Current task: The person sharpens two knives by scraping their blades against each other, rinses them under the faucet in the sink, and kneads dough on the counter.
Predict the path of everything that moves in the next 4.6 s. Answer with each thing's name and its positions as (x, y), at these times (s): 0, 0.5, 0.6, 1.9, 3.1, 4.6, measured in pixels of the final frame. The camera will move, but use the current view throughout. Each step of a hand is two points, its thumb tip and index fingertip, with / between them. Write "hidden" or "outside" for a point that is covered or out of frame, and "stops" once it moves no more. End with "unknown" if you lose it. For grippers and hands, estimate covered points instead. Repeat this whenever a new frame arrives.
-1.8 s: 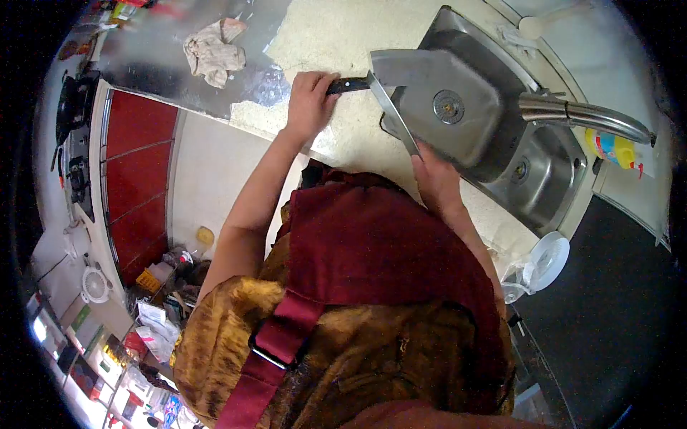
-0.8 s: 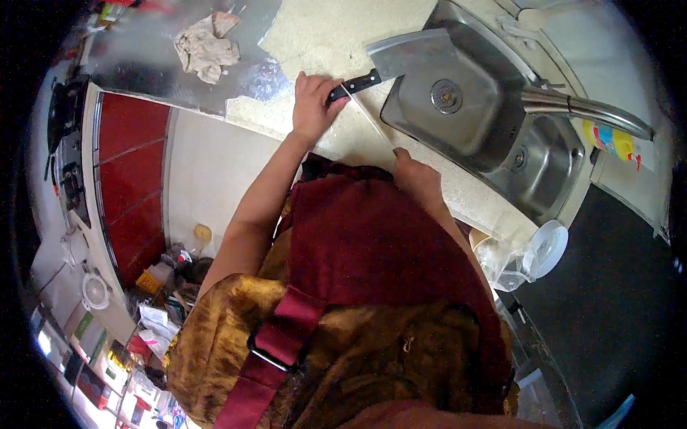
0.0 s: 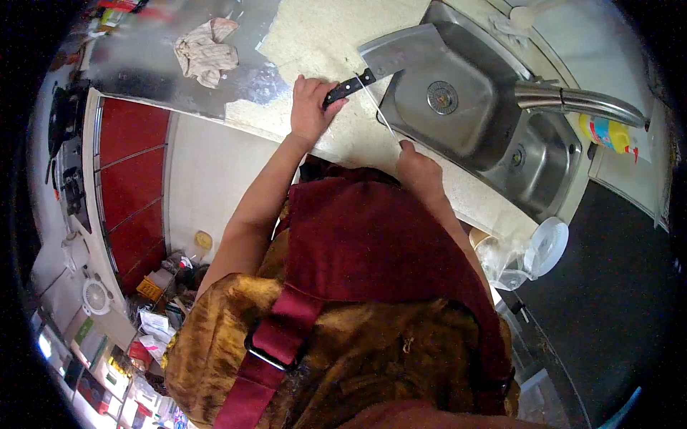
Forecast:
cleaver with plain black handle: (384, 119) (384, 119) (378, 124) (374, 120) (400, 122) (380, 128)
right hand: (400, 158)/(405, 152) (401, 158)/(405, 149) (395, 163)/(399, 156) (399, 155)/(398, 147) (413, 152)/(417, 157) (408, 167)/(404, 149)

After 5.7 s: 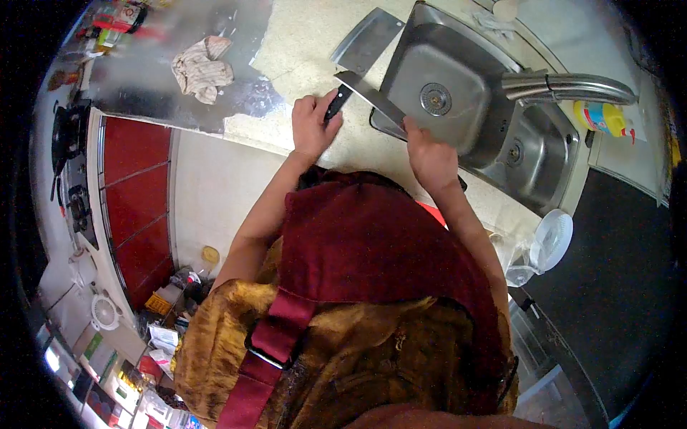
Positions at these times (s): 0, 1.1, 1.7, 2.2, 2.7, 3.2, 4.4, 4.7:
cleaver with riveted handle: (363, 51) (370, 51) (363, 61) (365, 59) (366, 53) (359, 53) (339, 55) (334, 57)
cleaver with plain black handle: (381, 105) (418, 108) (369, 108) (403, 110) (402, 120) (365, 135) (346, 119) (333, 117)
left hand: (338, 115)/(335, 93) (326, 92)/(349, 99) (322, 103)/(342, 102) (335, 101)/(343, 106) (341, 101)/(352, 113) (336, 112)/(341, 118) (333, 112)/(334, 122) (329, 111)/(333, 120)
right hand: (414, 139)/(411, 121) (438, 146)/(442, 137) (398, 137)/(399, 126) (423, 142)/(428, 132) (423, 158)/(425, 142) (412, 157)/(399, 142) (394, 138)/(381, 117) (382, 133)/(369, 112)

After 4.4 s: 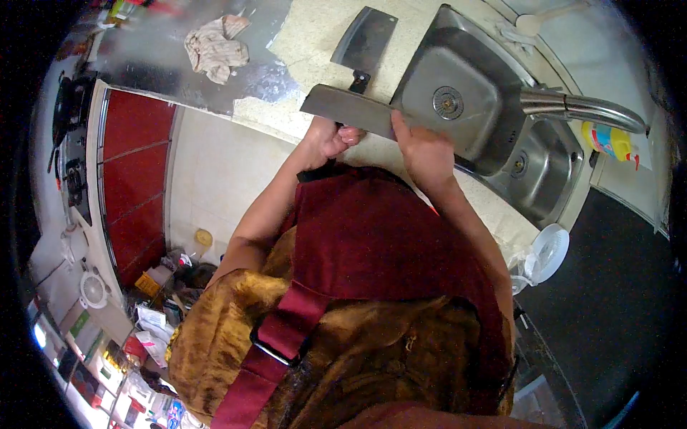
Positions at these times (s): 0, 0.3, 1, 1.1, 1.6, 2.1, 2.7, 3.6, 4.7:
cleaver with riveted handle: (363, 48) (357, 49) (382, 72) (382, 72) (372, 61) (398, 76) (387, 72) (402, 85) (401, 81)
cleaver with plain black handle: (363, 114) (350, 110) (348, 127) (345, 131) (346, 124) (376, 106) (351, 131) (362, 141) (363, 139)
left hand: (350, 105)/(351, 115) (346, 104)/(350, 113) (366, 137)/(369, 139) (364, 140)/(366, 143) (362, 120)/(371, 124) (376, 123)/(393, 134) (373, 132)/(380, 137) (377, 137)/(385, 143) (378, 135)/(384, 145)
right hand: (410, 138)/(399, 115) (398, 132)/(388, 109) (390, 141)/(384, 124) (388, 142)/(384, 129) (390, 133)/(386, 120) (413, 128)/(410, 119) (396, 139)/(391, 129) (402, 151)/(401, 136) (407, 151)/(403, 136)

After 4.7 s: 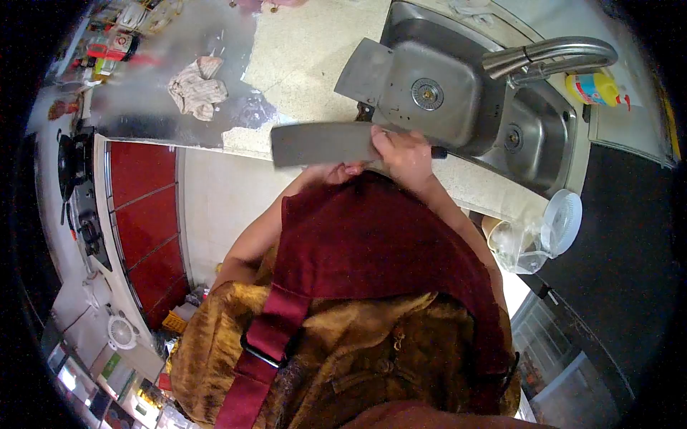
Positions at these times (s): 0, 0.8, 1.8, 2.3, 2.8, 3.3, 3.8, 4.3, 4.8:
cleaver with riveted handle: (364, 82) (359, 57) (304, 69) (356, 52) (395, 53) (388, 51) (397, 70) (407, 90) (403, 73)
cleaver with plain black handle: (338, 143) (412, 71) (467, 109) (471, 106) (429, 146) (394, 183) (398, 196) (404, 169) (404, 203)
left hand: (355, 137)/(362, 145) (350, 111)/(375, 109) (293, 108)/(319, 129) (365, 118)/(373, 100) (413, 138)/(399, 101) (417, 116)/(405, 93) (427, 129)/(421, 114) (445, 177)/(451, 169) (414, 129)/(425, 122)
right hand: (383, 145)/(375, 131) (405, 108)/(407, 111) (443, 155)/(443, 162) (471, 154)/(471, 158) (475, 165)/(475, 141) (447, 161)/(442, 141) (450, 172)/(447, 151) (458, 163)/(454, 137) (454, 182)/(452, 163)

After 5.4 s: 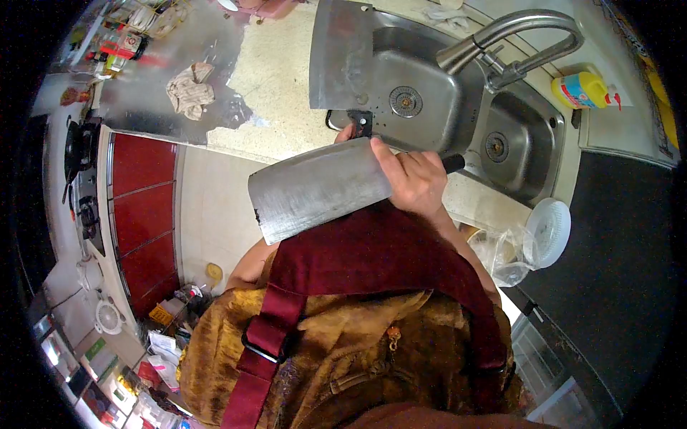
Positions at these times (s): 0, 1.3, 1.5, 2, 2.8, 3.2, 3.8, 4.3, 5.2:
cleaver with riveted handle: (342, 77) (350, 74) (346, 79) (358, 78) (367, 77) (344, 70) (383, 55) (353, 72) (345, 78)
cleaver with plain black handle: (335, 183) (363, 119) (334, 190) (358, 145) (354, 171) (338, 185) (406, 117) (334, 175) (340, 183)
left hand: (364, 131)/(368, 119) (365, 177)/(369, 149) (369, 172)/(374, 157) (379, 181)/(384, 184) (387, 173)/(390, 165) (358, 121)/(370, 114) (384, 187)/(383, 156) (371, 149)/(388, 150) (373, 152)/(387, 152)
right hand: (387, 166)/(376, 140) (387, 166)/(389, 139) (392, 173)/(379, 148) (410, 153)/(403, 127) (409, 157)/(404, 131) (398, 165)/(386, 139) (444, 136)/(443, 110) (400, 163)/(385, 137) (399, 165)/(386, 138)

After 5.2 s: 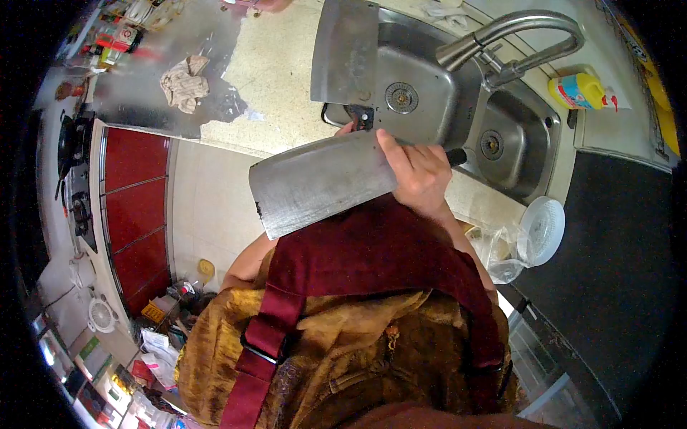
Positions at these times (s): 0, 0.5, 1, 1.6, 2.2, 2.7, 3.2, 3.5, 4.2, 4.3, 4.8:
cleaver with plain black handle: (337, 177) (342, 179) (348, 177) (338, 176) (350, 167) (340, 161) (338, 166) (337, 159) (333, 158) (331, 154) (331, 152)
left hand: (371, 146)/(385, 146) (373, 137)/(386, 138) (366, 174)/(376, 178) (368, 177)/(376, 181) (370, 182)/(372, 186) (371, 176)/(373, 181) (373, 158)/(380, 165) (372, 164)/(379, 172) (369, 149)/(377, 158) (367, 150)/(375, 159) (369, 142)/(377, 151)
right hand: (397, 160)/(385, 132) (400, 159)/(389, 133) (401, 158)/(393, 133) (393, 155)/(385, 131) (392, 155)/(391, 131) (391, 151)/(383, 124) (390, 155)/(381, 129) (389, 143)/(382, 116) (389, 142)/(377, 115) (385, 139)/(374, 112) (386, 138)/(371, 113)

